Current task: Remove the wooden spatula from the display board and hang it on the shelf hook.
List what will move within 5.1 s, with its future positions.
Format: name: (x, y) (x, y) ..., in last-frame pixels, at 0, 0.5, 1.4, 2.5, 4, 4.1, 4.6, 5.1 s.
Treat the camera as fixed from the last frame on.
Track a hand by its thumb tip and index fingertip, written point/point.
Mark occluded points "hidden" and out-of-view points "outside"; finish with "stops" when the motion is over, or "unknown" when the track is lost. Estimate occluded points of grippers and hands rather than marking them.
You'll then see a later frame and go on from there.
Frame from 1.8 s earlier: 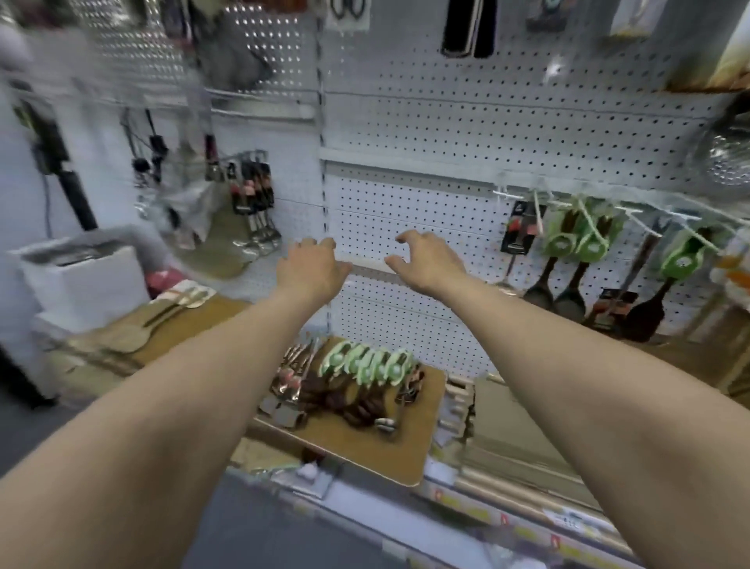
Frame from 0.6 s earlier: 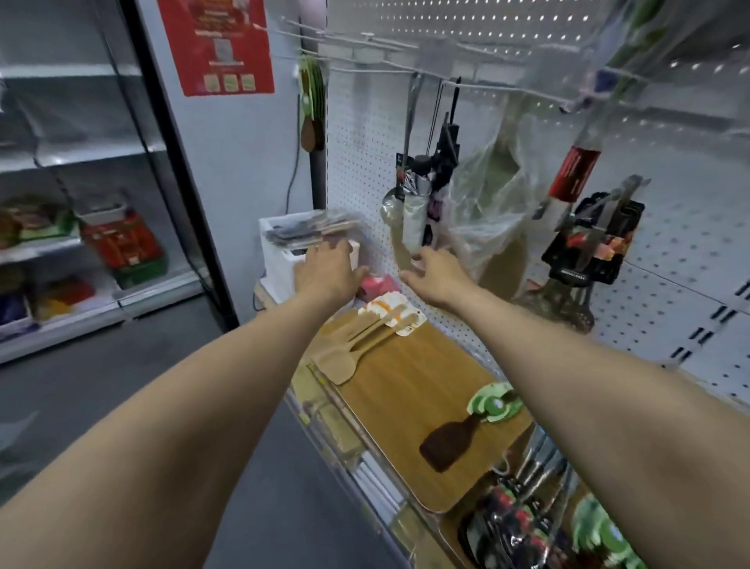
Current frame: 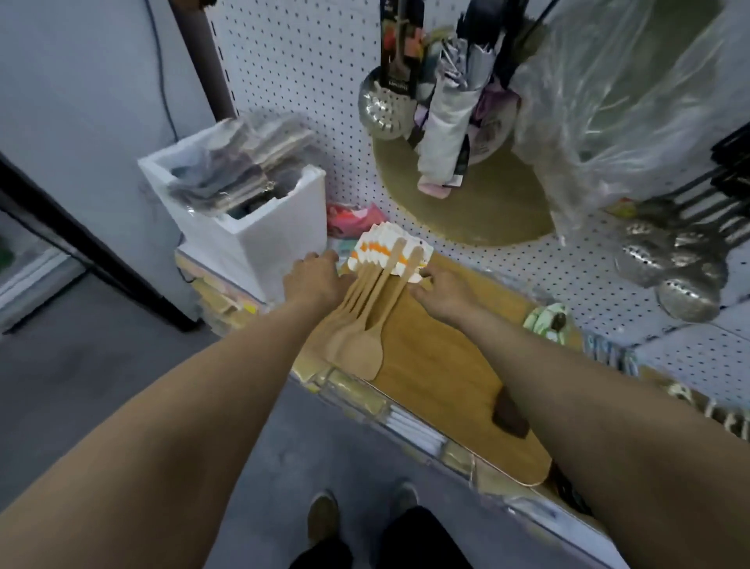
light wooden spatula with white and orange card: (384, 314) (384, 314) (440, 349) outside hidden hidden hidden hidden
light wooden spatula with white and orange card: (370, 303) (370, 303) (381, 326) outside hidden hidden hidden hidden
left hand: (355, 271)/(333, 259) (366, 302)/(352, 300) (379, 344)/(373, 342) outside unknown
right hand: (409, 283)/(421, 275) (387, 303)/(397, 311) (431, 353)/(439, 352) outside unknown

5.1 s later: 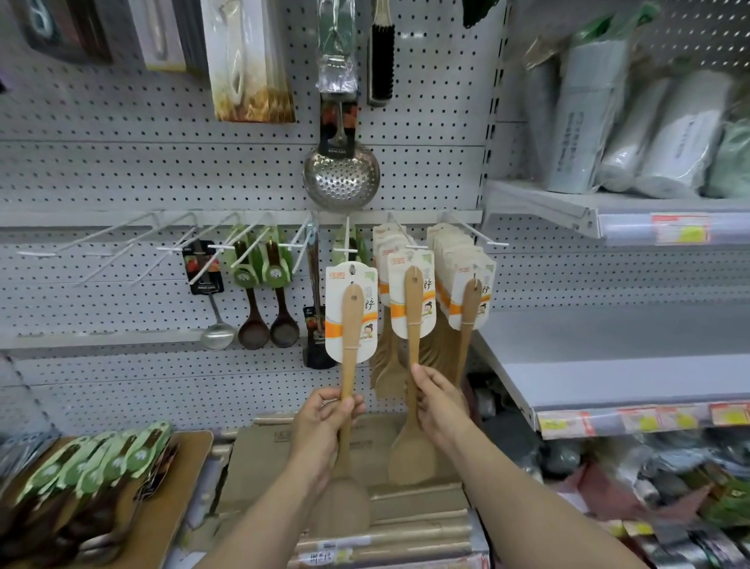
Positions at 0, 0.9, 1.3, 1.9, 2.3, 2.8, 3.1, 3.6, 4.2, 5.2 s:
light wooden spatula with white and orange card: (412, 366) (398, 333) hidden hidden hidden hidden hidden hidden hidden hidden
light wooden spatula with white and orange card: (347, 397) (359, 398) (393, 391) (400, 368) (396, 346) (399, 347) (392, 341) (392, 341) hidden hidden
left hand: (351, 404)/(349, 396) (361, 406)/(359, 401) (397, 396)/(394, 390) (403, 377)/(402, 373) (400, 358)/(399, 355) (398, 361)/(397, 354) (359, 364)/(346, 343) (92, 411)/(59, 371) outside outside
right hand: (411, 371)/(407, 374) (415, 317)/(412, 328) (417, 290)/(418, 298) (414, 285)/(414, 291) (409, 276)/(408, 283) (410, 283)/(411, 290) (388, 314)/(405, 312) (168, 390)/(193, 334) outside outside

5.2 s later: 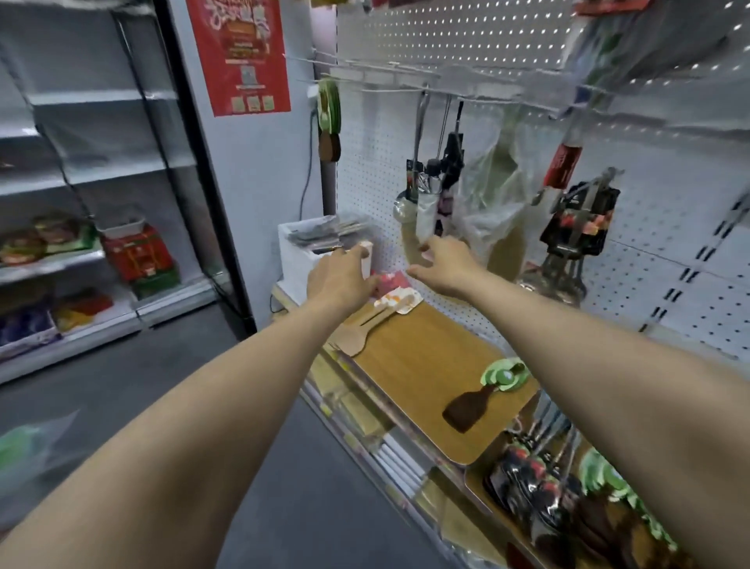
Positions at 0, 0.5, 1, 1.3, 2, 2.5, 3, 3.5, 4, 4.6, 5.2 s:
light wooden spatula with white and orange card: (375, 321) (375, 321) (375, 321) (376, 321) (385, 326) (402, 333) (569, 467) outside hidden hidden hidden
light wooden spatula with white and orange card: hidden hidden (368, 311) (368, 311) (361, 313) (373, 317) (508, 411) outside outside hidden hidden
left hand: (384, 275)/(366, 251) (343, 269)/(337, 262) (362, 308)/(357, 309) (369, 317)/(363, 316) (362, 315)/(359, 315) (372, 322)/(373, 326) (508, 416)/(503, 421) outside outside unknown
right hand: (404, 268)/(421, 248) (366, 278)/(378, 284) (376, 310)/(382, 319) (377, 312)/(379, 323) (383, 319)/(387, 325) (402, 326)/(404, 332) (574, 459)/(573, 457) outside unknown

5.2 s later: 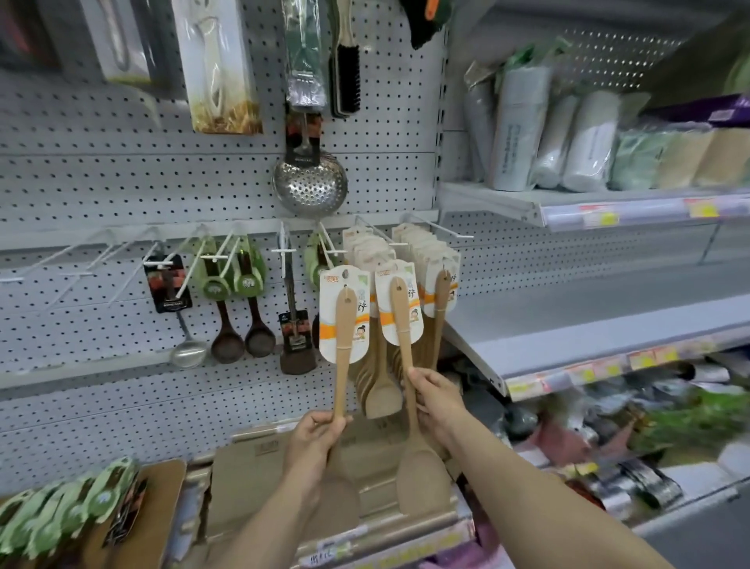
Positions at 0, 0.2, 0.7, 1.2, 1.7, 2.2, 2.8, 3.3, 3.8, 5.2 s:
light wooden spatula with white and orange card: (409, 385) (403, 373) (400, 368) (393, 345) hidden hidden hidden hidden hidden hidden
light wooden spatula with white and orange card: (340, 401) (336, 405) (340, 397) (360, 384) (390, 372) (394, 366) (388, 345) (386, 338) (372, 334) hidden
left hand: (345, 422)/(339, 423) (341, 430)/(336, 429) (345, 419)/(340, 418) (362, 407)/(358, 410) (393, 395)/(390, 394) (398, 389)/(392, 392) (393, 371)/(391, 371) (387, 366)/(384, 363) (283, 357)/(270, 336) unknown
right hand: (409, 372)/(401, 378) (403, 366)/(396, 371) (401, 362)/(394, 366) (404, 326)/(404, 331) (389, 297)/(387, 301) (392, 296)/(386, 300) (385, 294)/(385, 302) (385, 296)/(389, 302) (332, 341)/(345, 313) outside

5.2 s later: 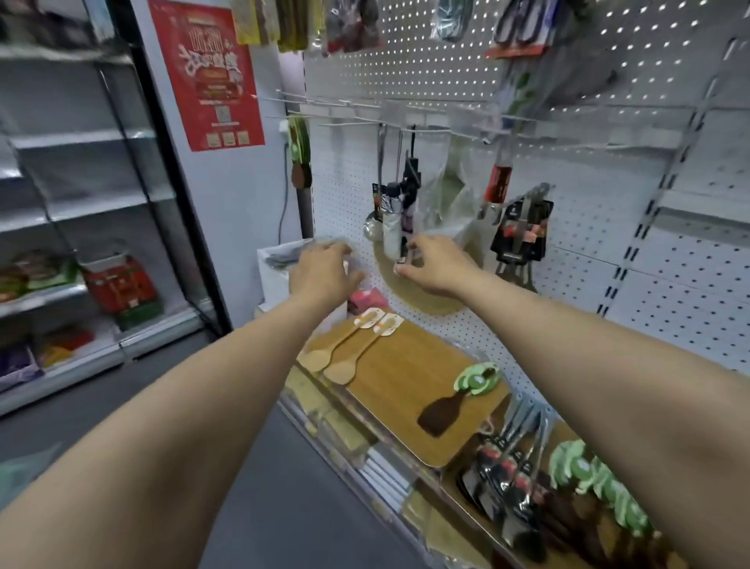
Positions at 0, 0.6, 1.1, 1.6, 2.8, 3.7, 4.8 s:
light wooden spatula with white and orange card: (364, 348) (364, 348) (364, 348) (364, 346) (485, 455) hidden hidden
light wooden spatula with white and orange card: (339, 341) (339, 341) (339, 341) (346, 337) (444, 391) hidden hidden
left hand: (363, 270)/(348, 251) (306, 273)/(300, 263) (324, 320)/(319, 320) (346, 341)/(342, 339) (445, 393)/(436, 397) unknown
right hand: (393, 270)/(409, 251) (337, 276)/(349, 271) (350, 324)/(364, 332) (362, 343)/(368, 343) (484, 449)/(485, 447) unknown

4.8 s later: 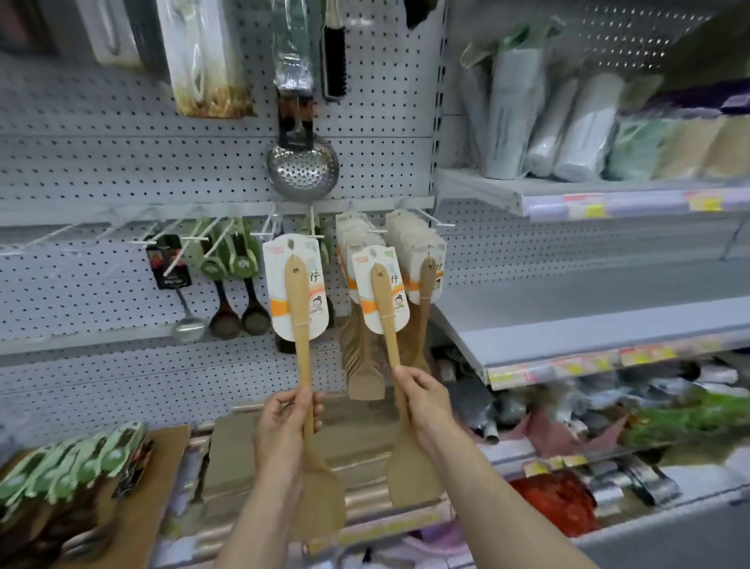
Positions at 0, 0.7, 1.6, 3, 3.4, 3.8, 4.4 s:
light wooden spatula with white and orange card: (396, 370) (380, 356) hidden hidden hidden hidden hidden
light wooden spatula with white and orange card: (305, 381) (310, 352) (374, 359) (373, 324) (365, 324) (365, 324) hidden
left hand: (308, 390)/(309, 392) (317, 362)/(316, 365) (376, 371)/(376, 371) (372, 349)/(366, 345) (307, 335)/(288, 310) (147, 337)/(119, 311) outside
right hand: (394, 369)/(389, 374) (377, 358)/(373, 362) (378, 293)/(379, 297) (380, 297)/(391, 296) (345, 315)/(354, 282) (194, 322)/(216, 285) outside

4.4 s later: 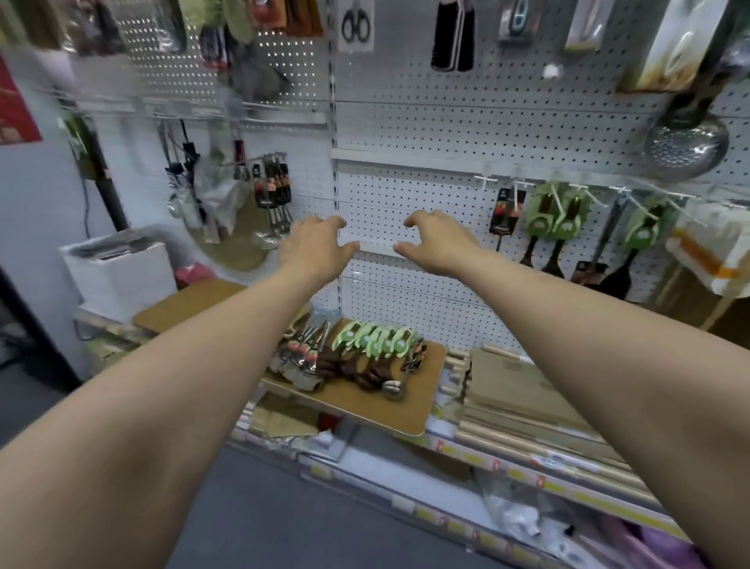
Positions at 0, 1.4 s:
left hand: (359, 240)/(342, 221) (250, 281)/(246, 280)
right hand: (395, 243)/(408, 221) (276, 284)/(287, 284)

